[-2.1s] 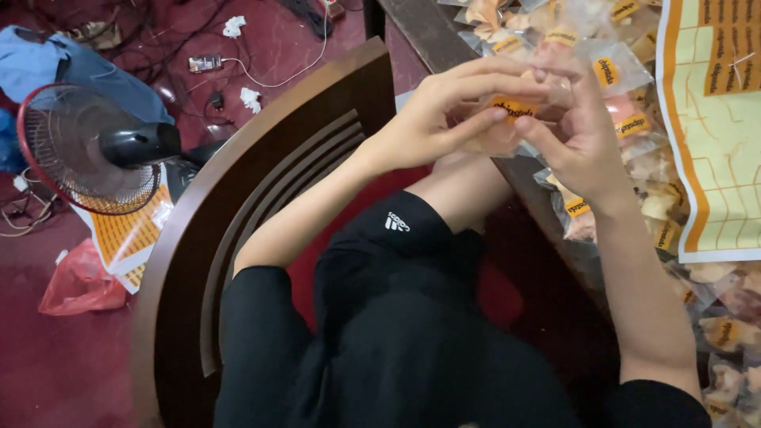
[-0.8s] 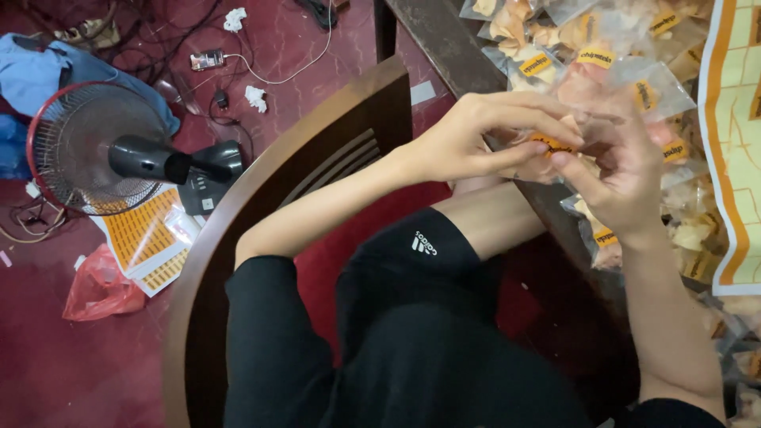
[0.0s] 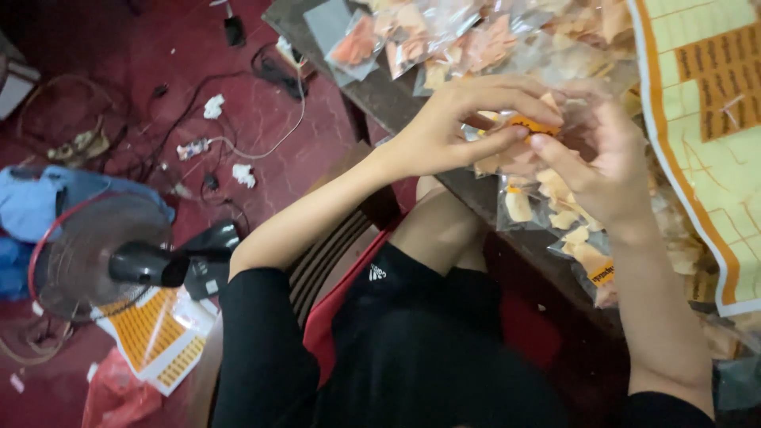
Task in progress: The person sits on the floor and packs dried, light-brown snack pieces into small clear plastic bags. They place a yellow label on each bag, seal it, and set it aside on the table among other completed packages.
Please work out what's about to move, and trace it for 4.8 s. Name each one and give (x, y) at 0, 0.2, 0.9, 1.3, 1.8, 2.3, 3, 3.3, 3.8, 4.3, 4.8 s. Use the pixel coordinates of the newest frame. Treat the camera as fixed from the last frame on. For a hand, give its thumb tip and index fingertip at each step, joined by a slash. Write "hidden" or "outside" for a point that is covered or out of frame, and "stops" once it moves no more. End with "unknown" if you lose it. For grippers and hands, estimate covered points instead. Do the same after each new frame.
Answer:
clear snack bag with yellow label: (528, 138) (547, 127) (573, 114) (573, 121) (628, 107) (615, 115) stops
left hand: (527, 130)/(556, 125) (552, 112)/(578, 108) (591, 104)/(619, 104) (584, 116)/(616, 119) (645, 92)/(674, 101) (633, 101)/(671, 81) (638, 106)/(673, 78) (637, 105)/(671, 77) (641, 104)/(671, 83) (635, 104)/(673, 82) (637, 108)/(673, 80)
right hand: (538, 137)/(550, 95) (555, 128)/(570, 81) (579, 121)/(602, 66) (579, 132)/(602, 74) (619, 116)/(653, 59) (632, 119)/(631, 64) (629, 128)/(639, 63) (623, 129)/(636, 63) (637, 121)/(639, 62) (624, 127)/(634, 60) (632, 121)/(640, 58)

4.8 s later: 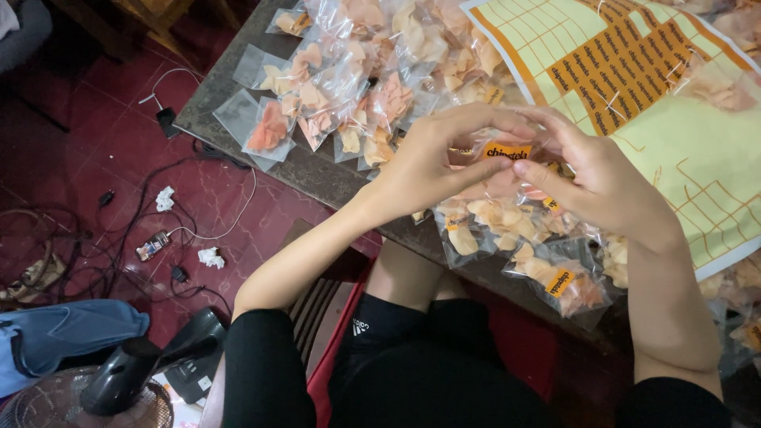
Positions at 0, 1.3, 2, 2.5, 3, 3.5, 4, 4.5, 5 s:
left hand: (514, 162)/(532, 136) (512, 159)/(538, 146) (511, 157)/(539, 145) (510, 155)/(537, 148) (507, 150)/(535, 148) (510, 156)/(533, 150) (491, 149)/(535, 145) stops

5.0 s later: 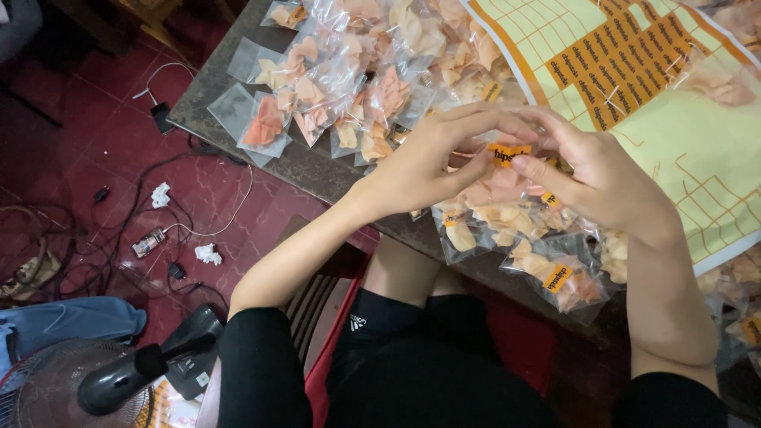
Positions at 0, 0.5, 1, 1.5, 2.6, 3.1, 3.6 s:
clear snack bag with yellow label: (505, 171) (506, 174) (520, 178) (618, 190) (673, 133) stops
yellow sticker label sheet: (640, 97) (640, 97) (640, 97) (640, 97) (640, 97) (648, 110) (644, 106)
left hand: (493, 148)/(536, 142) (496, 152)/(537, 149) (517, 158)/(559, 154) (645, 171)/(692, 173) (563, 95)/(559, 66) (563, 74)/(551, 38) (568, 87)/(579, 37)
right hand: (520, 161)/(506, 114) (527, 161)/(508, 113) (543, 169)/(524, 116) (671, 182)/(646, 141) (652, 178)/(662, 148) (573, 139)/(573, 117) (580, 79)/(587, 53)

